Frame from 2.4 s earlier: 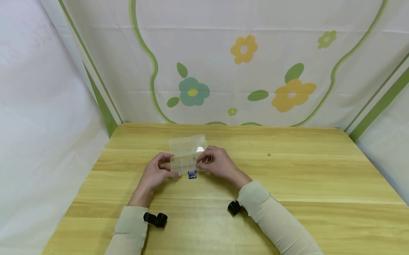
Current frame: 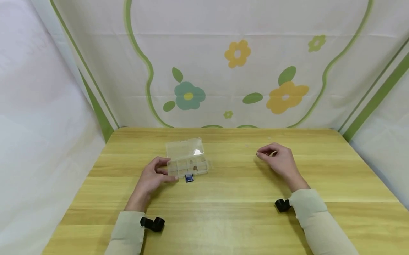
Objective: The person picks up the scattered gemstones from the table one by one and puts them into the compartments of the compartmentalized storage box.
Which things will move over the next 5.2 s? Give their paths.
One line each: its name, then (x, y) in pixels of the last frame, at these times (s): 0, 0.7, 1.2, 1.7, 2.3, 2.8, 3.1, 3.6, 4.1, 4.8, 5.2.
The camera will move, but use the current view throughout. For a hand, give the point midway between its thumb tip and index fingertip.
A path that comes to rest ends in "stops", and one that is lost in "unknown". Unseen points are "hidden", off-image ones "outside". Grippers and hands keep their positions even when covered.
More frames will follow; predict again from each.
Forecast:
small amber gemstone: (265, 156) (265, 156) (265, 156) (265, 156) (264, 156) (263, 157) (262, 156) (255, 154) (247, 154) (227, 156) (219, 158)
right hand: (259, 154) (269, 154) (267, 156) (267, 156) (267, 157) (265, 157) (265, 157) (258, 154) (249, 155) (229, 157) (219, 159)

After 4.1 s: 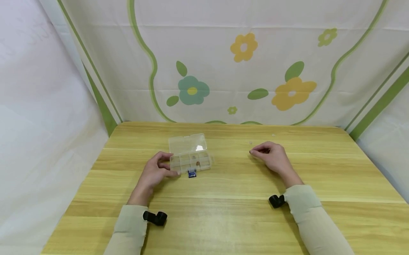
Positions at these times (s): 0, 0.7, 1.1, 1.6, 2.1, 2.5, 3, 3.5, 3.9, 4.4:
small amber gemstone: (251, 152) (230, 153) (222, 155) (213, 156) (203, 156) (193, 158) (189, 161) (185, 162) (185, 164) (185, 167)
right hand: (252, 152) (232, 154) (222, 155) (213, 157) (202, 158) (193, 160) (188, 162) (185, 164) (184, 164) (190, 159)

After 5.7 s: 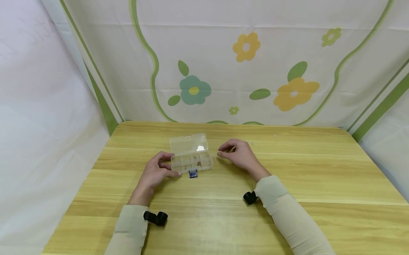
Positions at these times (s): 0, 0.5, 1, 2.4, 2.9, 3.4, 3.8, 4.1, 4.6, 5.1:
small pale blue gemstone: (252, 144) hidden hidden (252, 143) (251, 143) (246, 144) (235, 144) (226, 144) (217, 147) (207, 148)
right hand: (219, 152) (234, 146) (250, 140) (253, 143) (253, 144) (248, 144) (237, 143) (228, 144) (218, 147) (208, 149)

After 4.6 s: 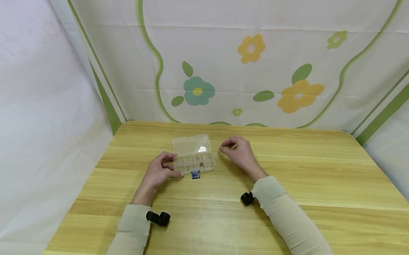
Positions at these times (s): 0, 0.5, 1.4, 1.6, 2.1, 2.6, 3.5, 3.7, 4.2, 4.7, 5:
small pale blue gemstone: (220, 148) (210, 149) (198, 157) (195, 157) (192, 158) (191, 158) (194, 161) (194, 161) (194, 161) hidden hidden
right hand: (221, 148) (211, 150) (197, 158) (195, 158) (191, 159) (191, 159) (205, 154) (216, 150) (245, 144) (259, 142) (261, 142)

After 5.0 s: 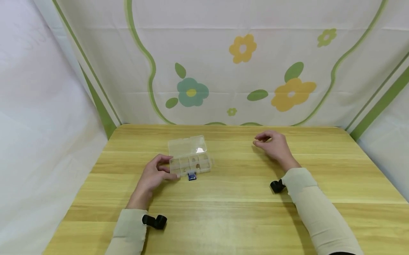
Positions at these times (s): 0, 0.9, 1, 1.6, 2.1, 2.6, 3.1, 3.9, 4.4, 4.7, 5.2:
small clear gemstone: (272, 136) (272, 136) (272, 136) (272, 136) (272, 136) (272, 136) (271, 137) (271, 137) (270, 137) (267, 138) (258, 139)
right hand: (256, 141) (266, 139) (267, 138) (273, 136) (276, 136) (276, 136) (275, 136) (275, 137) (273, 137) (270, 138) (262, 139)

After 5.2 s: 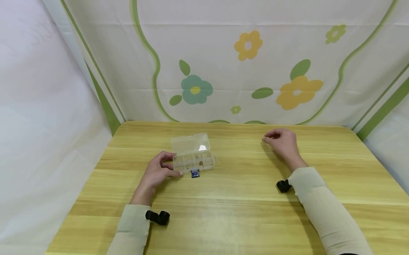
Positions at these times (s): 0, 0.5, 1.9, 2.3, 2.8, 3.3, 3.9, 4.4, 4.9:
small clear gemstone: (263, 138) (254, 140) (235, 147) (229, 149) (221, 153) (212, 155) (200, 157) (188, 161) (182, 162)
right hand: (266, 138) (257, 140) (237, 148) (230, 150) (221, 155) (212, 157) (200, 159) (188, 163) (181, 164)

